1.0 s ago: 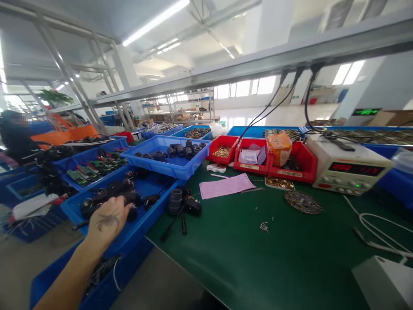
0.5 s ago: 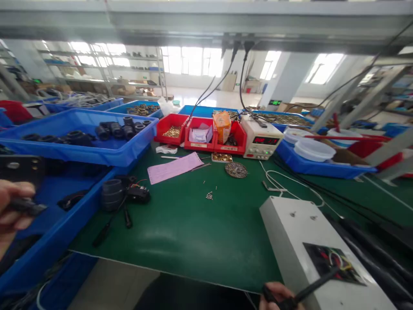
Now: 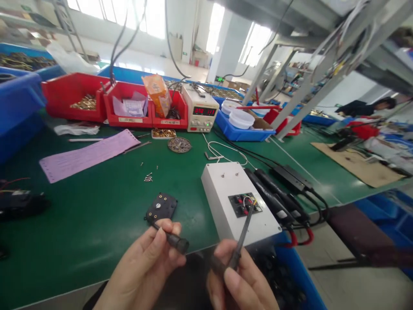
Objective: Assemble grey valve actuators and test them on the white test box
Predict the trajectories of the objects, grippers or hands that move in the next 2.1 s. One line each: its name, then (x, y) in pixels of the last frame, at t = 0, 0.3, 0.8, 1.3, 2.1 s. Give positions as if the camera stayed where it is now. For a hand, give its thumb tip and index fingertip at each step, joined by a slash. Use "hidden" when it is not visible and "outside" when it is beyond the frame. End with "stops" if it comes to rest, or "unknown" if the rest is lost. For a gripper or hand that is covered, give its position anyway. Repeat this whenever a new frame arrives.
black valve actuator with cable: (161, 209) (168, 214) (164, 214) (148, 226) (152, 225)
black test cable with connector: (237, 251) (235, 254) (231, 252) (228, 251) (226, 251)
left hand: (167, 230)/(172, 223) (181, 240)/(179, 232) (180, 227)/(181, 234) (183, 235)/(181, 245) (178, 236)/(184, 250)
right hand: (227, 263)/(211, 256) (229, 267)/(211, 261) (220, 262)/(209, 262) (215, 264)/(206, 261) (216, 261)/(207, 265)

